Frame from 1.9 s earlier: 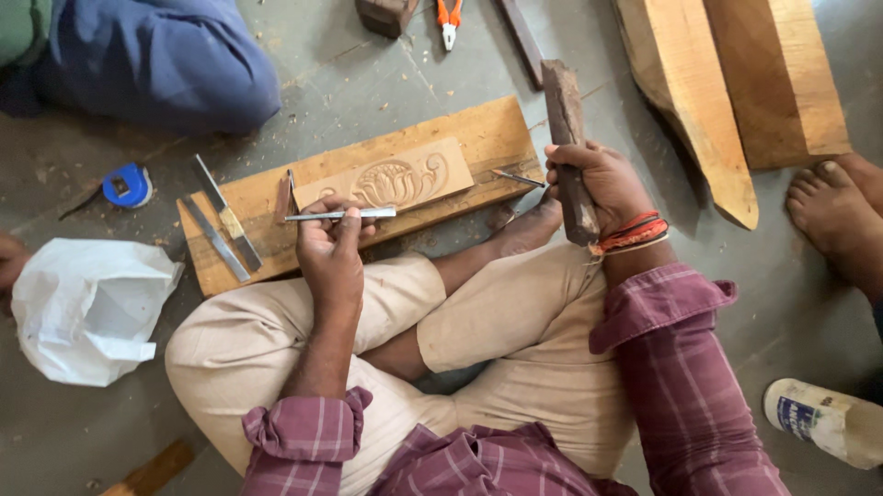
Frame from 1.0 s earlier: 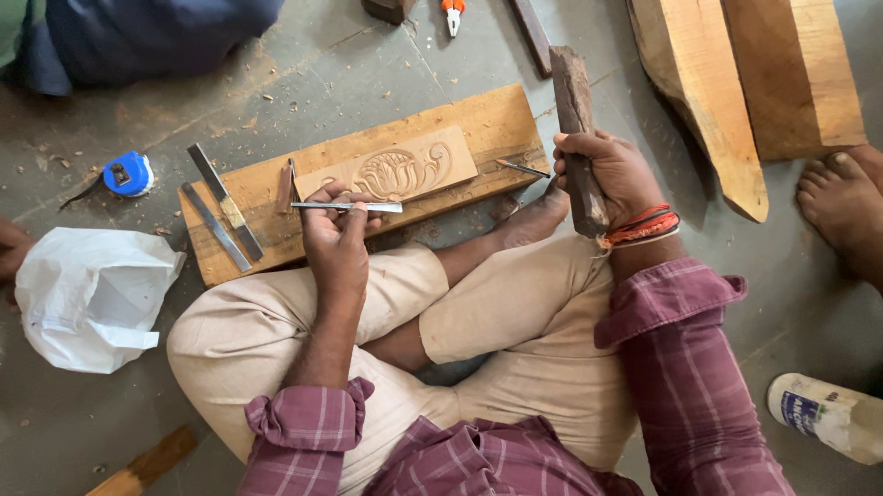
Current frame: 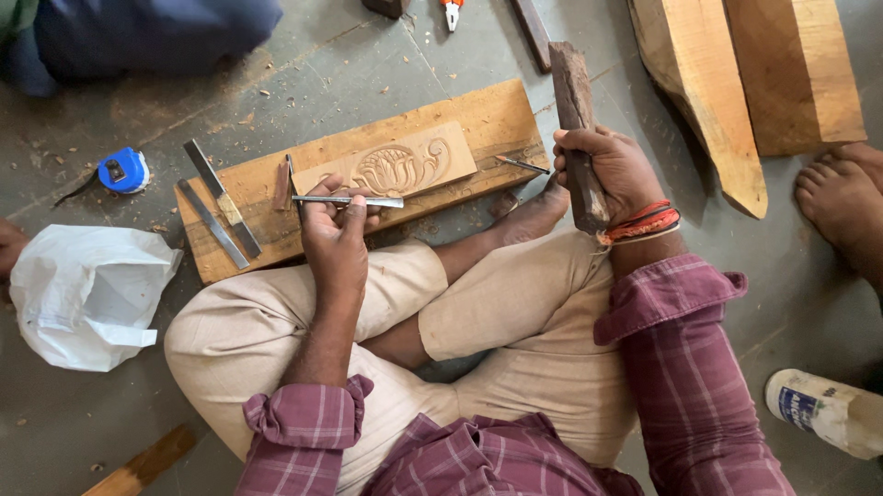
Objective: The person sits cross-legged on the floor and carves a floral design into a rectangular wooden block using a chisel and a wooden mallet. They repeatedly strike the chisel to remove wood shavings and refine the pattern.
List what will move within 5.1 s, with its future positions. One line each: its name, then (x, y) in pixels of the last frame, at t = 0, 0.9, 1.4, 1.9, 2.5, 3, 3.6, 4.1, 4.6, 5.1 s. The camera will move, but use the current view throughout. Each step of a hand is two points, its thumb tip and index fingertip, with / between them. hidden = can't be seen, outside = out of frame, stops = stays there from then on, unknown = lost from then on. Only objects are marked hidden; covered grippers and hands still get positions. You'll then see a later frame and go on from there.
dark wooden mallet stick: (578, 134) (576, 133) (568, 122) (429, 307) (433, 258) (422, 271) (423, 275) (418, 294) (425, 262) (489, 258)
flat steel chisel: (348, 201) (402, 211) (435, 217) (434, 213) (432, 213) (434, 219) (438, 214) (440, 221) (441, 211) (438, 221)
left hand: (359, 199)/(341, 179) (428, 222)/(434, 208) (430, 232)/(445, 222) (433, 228)/(441, 220) (430, 238)/(438, 221) (427, 238)/(442, 224) (428, 252)/(442, 230) (439, 241)/(449, 223) (441, 243)/(450, 221) (434, 233)/(449, 222)
right hand: (563, 132)/(563, 134) (557, 138)/(560, 135) (542, 139)/(552, 118) (467, 246)/(453, 221) (467, 256)/(463, 228) (458, 288)/(436, 238) (443, 327)/(426, 286) (433, 322)/(426, 283) (438, 320)/(444, 267) (516, 250)/(512, 241)

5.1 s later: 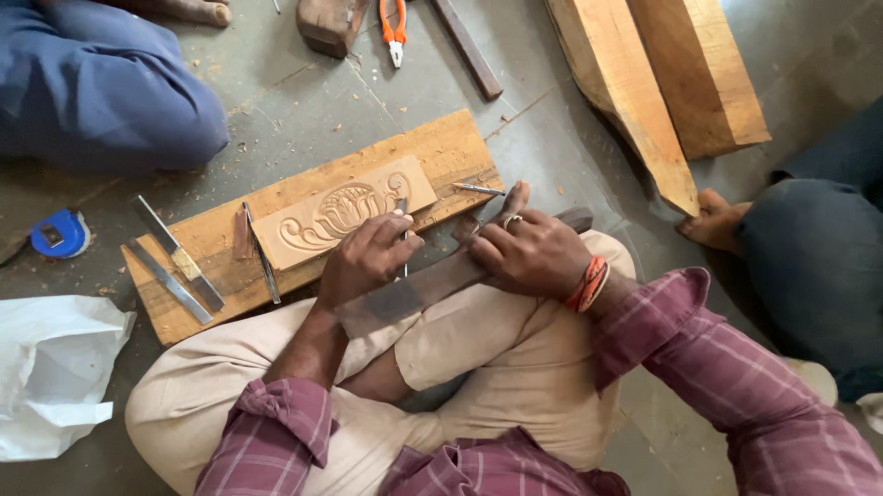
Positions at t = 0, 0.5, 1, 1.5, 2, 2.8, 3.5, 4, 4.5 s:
dark wooden mallet stick: (458, 273) (450, 300) (464, 297) (444, 264) (461, 300) (478, 286) (484, 231) (469, 291) (454, 301)
flat steel chisel: (404, 238) (408, 232) (397, 237) (404, 228) (416, 233) (420, 225) (408, 231) (399, 235) (402, 242)
left hand: (401, 250)/(415, 239) (405, 241)/(420, 229) (397, 243)/(408, 237) (405, 249)/(411, 236) (413, 241)/(423, 230) (419, 234)/(430, 220) (402, 211)/(408, 201) (390, 236)/(409, 231) (398, 249)/(409, 242)
right hand: (483, 263)/(478, 255) (474, 254)/(480, 245) (484, 265)/(482, 254) (471, 255)/(469, 238) (477, 252)/(484, 247) (497, 233)/(502, 232) (502, 207)/(502, 203) (476, 249)/(482, 245) (469, 257)/(472, 249)

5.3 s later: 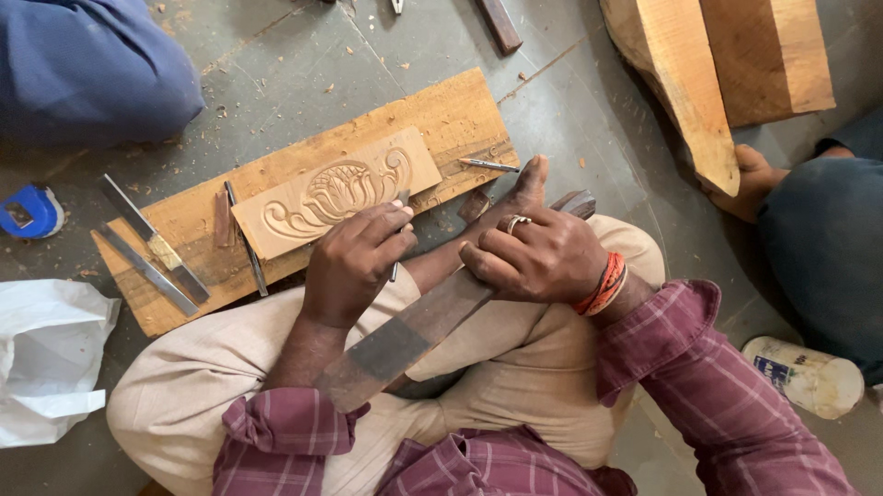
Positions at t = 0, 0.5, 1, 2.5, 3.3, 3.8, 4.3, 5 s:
dark wooden mallet stick: (453, 303) (448, 292) (445, 292) (461, 312) (475, 286) (594, 111) (500, 259) (502, 255)
flat steel chisel: (399, 236) (397, 235) (402, 236) (414, 223) (423, 218) (437, 213) (441, 207) (450, 195)
left hand: (396, 241)/(405, 236) (396, 242)/(405, 236) (404, 242)/(412, 233) (415, 230)/(424, 216) (425, 224)/(430, 207) (444, 220)/(439, 208) (446, 212)/(444, 204) (440, 199)/(437, 202)
right hand: (480, 260)/(469, 247) (478, 259)/(466, 236) (474, 256)/(462, 237) (479, 249)/(493, 246) (498, 228)/(503, 224) (526, 193)/(553, 155) (474, 309)/(471, 311) (484, 288)/(483, 281)

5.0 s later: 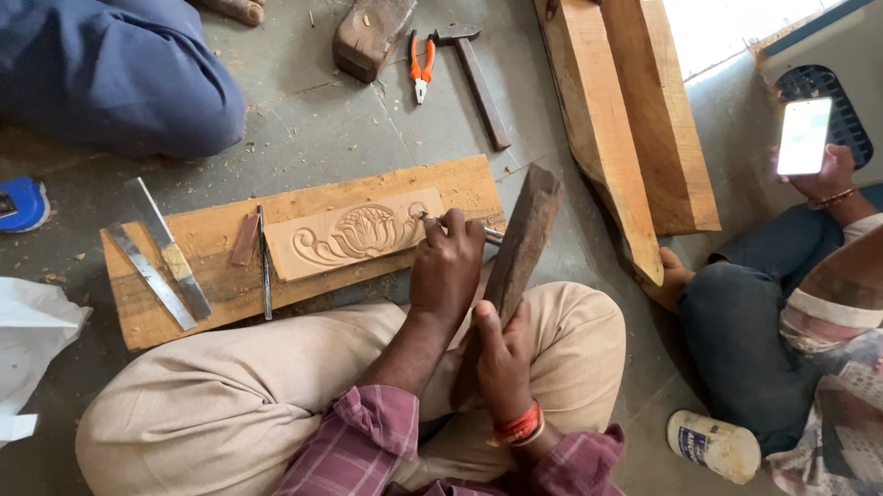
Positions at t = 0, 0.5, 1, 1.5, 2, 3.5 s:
dark wooden mallet stick: (508, 282) (516, 280) (525, 278) (517, 271) (438, 345) (422, 310)
flat steel chisel: (465, 230) (330, 204) (454, 254) (396, 266) (393, 267) (410, 257)
left hand: (455, 233)/(453, 234) (352, 182)/(355, 180) (460, 261)/(457, 259) (403, 269)/(422, 260) (393, 270)/(404, 266) (411, 274)/(414, 261)
right hand: (493, 309)/(487, 306) (495, 303)/(494, 302) (508, 301)/(501, 302) (484, 316)/(493, 302) (461, 321)/(442, 305) (454, 306)/(443, 275)

